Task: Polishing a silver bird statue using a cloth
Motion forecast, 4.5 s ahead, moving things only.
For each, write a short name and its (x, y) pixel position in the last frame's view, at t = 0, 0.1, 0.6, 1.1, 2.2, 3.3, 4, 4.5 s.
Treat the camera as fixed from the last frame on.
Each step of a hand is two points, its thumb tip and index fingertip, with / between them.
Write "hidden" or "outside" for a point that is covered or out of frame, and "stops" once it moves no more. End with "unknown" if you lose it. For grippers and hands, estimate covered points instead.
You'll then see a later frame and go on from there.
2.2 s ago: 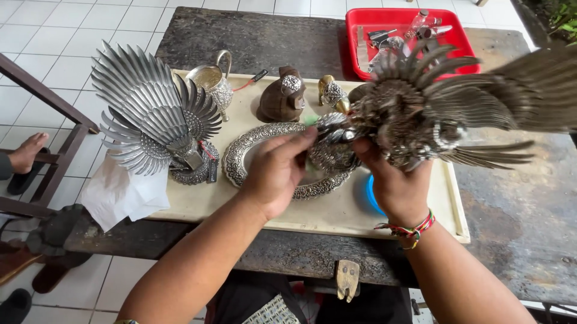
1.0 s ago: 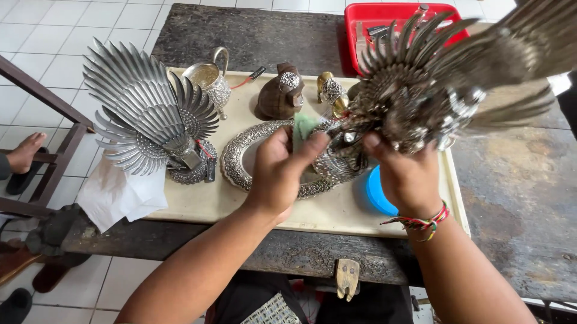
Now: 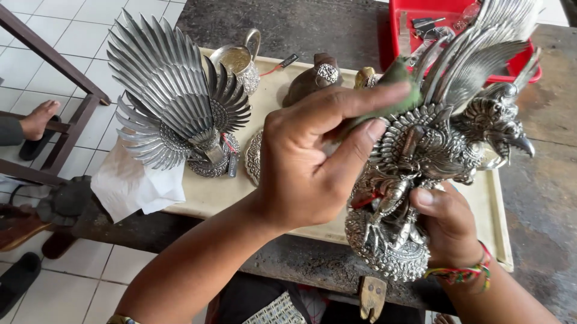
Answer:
silver winged bird statue: (433, 153) (442, 146) (458, 150) (455, 150) (454, 146) (443, 146) (488, 148) (482, 140)
green polishing cloth: (395, 90) (384, 90) (417, 143) (412, 95) (400, 91) (388, 81) (395, 95) (417, 113)
left hand: (381, 123)/(399, 89) (386, 120)/(356, 27) (398, 203)/(425, 128) (419, 216)/(437, 107) (392, 199)/(423, 124) (410, 217)/(411, 101) (403, 247)/(424, 124) (422, 260)/(438, 144)
right hand: (415, 195)/(379, 138) (420, 192)/(385, 153) (438, 197)/(408, 148) (435, 200)/(412, 179) (427, 194)/(416, 154) (417, 192)/(422, 191) (444, 196)/(449, 115) (453, 192)/(428, 151)

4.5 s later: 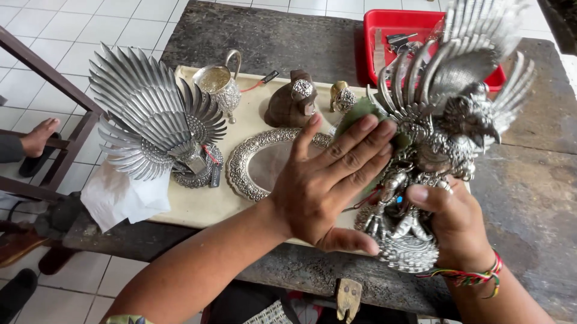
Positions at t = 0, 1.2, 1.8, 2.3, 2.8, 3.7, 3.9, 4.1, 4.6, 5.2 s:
silver winged bird statue: (437, 144) (442, 134) (402, 153) (392, 170) (403, 156) (453, 151) (409, 163) (442, 149) (425, 148) (427, 149)
green polishing cloth: (368, 121) (368, 109) (380, 101) (371, 97) (344, 114) (392, 141) (374, 109) (387, 137) (390, 119) (390, 115)
left hand: (377, 255)/(391, 148) (378, 239)/(393, 133) (373, 209)/(374, 93) (374, 220)/(374, 93) (366, 243)/(372, 133) (374, 249)/(387, 141) (367, 227)/(372, 109) (374, 239)/(390, 136) (368, 238)/(385, 119) (371, 240)/(382, 118)
right hand: (412, 193)/(393, 156) (425, 176)/(432, 181) (381, 201)/(366, 165) (371, 210)/(351, 170) (405, 193)/(384, 159) (448, 192)/(433, 145) (410, 201)/(394, 155) (437, 184)/(416, 147) (423, 176)/(417, 144) (423, 188)/(412, 128)

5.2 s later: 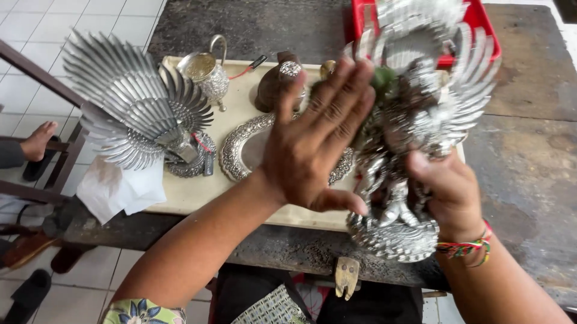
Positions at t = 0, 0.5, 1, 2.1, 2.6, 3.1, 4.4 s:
silver winged bird statue: (415, 121) (417, 118) (417, 123) (388, 132) (406, 121) (415, 118) (412, 116)
green polishing cloth: (374, 88) (345, 85) (356, 95) (342, 75) (349, 86) (362, 87) (354, 109)
left hand: (362, 215)/(367, 92) (364, 218)/(368, 105) (359, 204)/(368, 98) (350, 148)/(346, 54) (359, 191)/(366, 97) (369, 167)/(372, 72) (358, 185)/(369, 101)
right hand: (411, 161)/(400, 101) (422, 153)/(404, 124) (414, 157)/(398, 127) (382, 171)/(375, 165) (408, 154)/(391, 122) (416, 147)/(396, 109) (413, 151)/(395, 133)

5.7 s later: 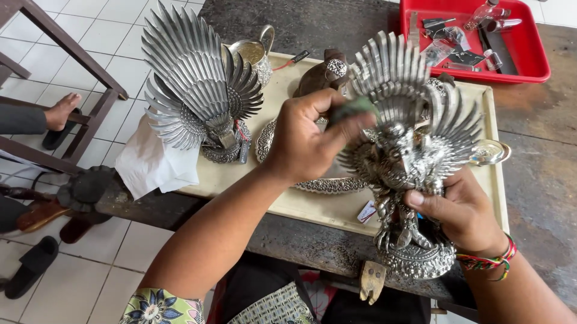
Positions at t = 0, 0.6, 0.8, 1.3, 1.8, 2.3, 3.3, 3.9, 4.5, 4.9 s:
silver winged bird statue: (404, 162) (402, 170) (405, 175) (405, 179) (414, 180) (421, 174) (439, 165) (422, 161) (408, 171) (407, 172)
green polishing cloth: (353, 112) (351, 117) (353, 118) (346, 122) (354, 142) (342, 103) (385, 147) (375, 102) (369, 123) (363, 111)
left hand: (367, 124)/(369, 118) (367, 133)/(368, 127) (368, 130)/(359, 139) (360, 134)/(361, 142) (368, 159)/(363, 137) (338, 115)/(353, 114) (396, 193)/(387, 96) (371, 95)/(328, 34) (365, 122)/(364, 124) (348, 112)/(355, 133)
right hand: (409, 197)/(400, 173) (408, 205)/(393, 175) (416, 209)/(403, 171) (417, 214)/(404, 184) (431, 221)/(411, 180) (431, 215)/(428, 181) (438, 210)/(442, 158) (418, 196)/(413, 155) (410, 209)/(404, 165) (414, 208)/(407, 164)

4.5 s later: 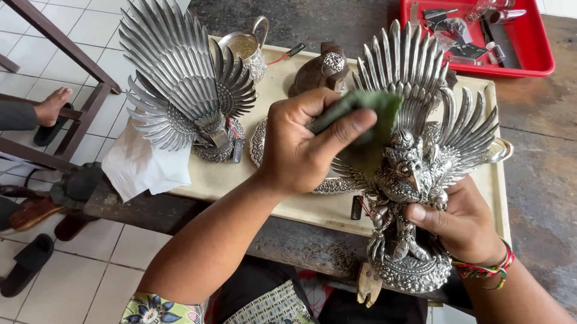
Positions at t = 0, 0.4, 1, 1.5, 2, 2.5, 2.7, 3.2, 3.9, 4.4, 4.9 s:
silver winged bird statue: (408, 171) (407, 172) (444, 159) (438, 152) (442, 161) (442, 162) (444, 162) (451, 163) (434, 164) (439, 165) (446, 161)
green polishing cloth: (368, 124) (361, 111) (378, 144) (376, 151) (375, 160) (378, 151) (377, 170) (380, 162) (385, 167) (376, 173) (383, 169)
left hand: (363, 123)/(362, 125) (345, 112)/(353, 134) (390, 154)/(386, 144) (385, 153)/(386, 143) (384, 166)/(388, 144) (387, 153)/(389, 151) (385, 161)/(352, 172) (386, 153)/(381, 159) (387, 156)/(388, 147) (390, 153)/(390, 142) (390, 154)/(389, 152)
right hand: (410, 211)/(403, 165) (414, 210)/(407, 164) (449, 198)/(442, 145) (450, 188)/(416, 146) (452, 196)/(448, 159) (453, 201)/(428, 150) (456, 195)/(439, 132) (461, 195)/(430, 135) (434, 208)/(424, 161) (443, 202)/(427, 147) (456, 194)/(417, 149)

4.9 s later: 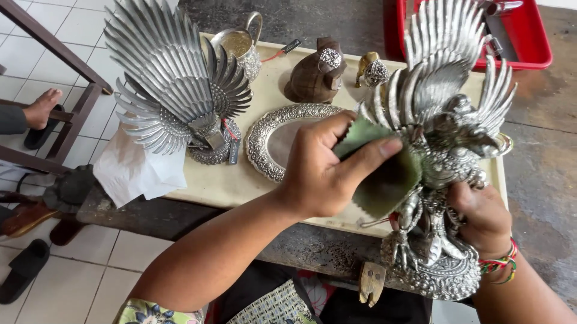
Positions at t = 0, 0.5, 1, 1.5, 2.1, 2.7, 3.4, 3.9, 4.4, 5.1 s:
silver winged bird statue: (444, 157) (445, 159) (427, 155) (434, 156) (418, 153) (429, 153) (414, 161) (417, 157) (417, 159) (424, 158)
green polishing cloth: (380, 169) (376, 182) (378, 156) (384, 139) (380, 139) (371, 151) (370, 140) (366, 147) (364, 148) (360, 162)
left hand: (388, 154)/(387, 151) (398, 177)/(361, 163) (367, 125)/(344, 155) (385, 139)/(392, 123) (380, 135)/(388, 118) (372, 150)/(373, 142) (375, 141)/(375, 131) (373, 145)/(374, 138) (375, 149)/(372, 145) (389, 173)/(382, 147)
right hand: (455, 192)/(414, 146) (460, 188)/(400, 167) (433, 186)/(393, 188) (439, 184)/(410, 140) (420, 187)/(385, 157) (428, 190)/(433, 148) (406, 199)/(393, 159) (411, 198)/(396, 153) (417, 197)/(396, 162) (430, 189)/(397, 155)

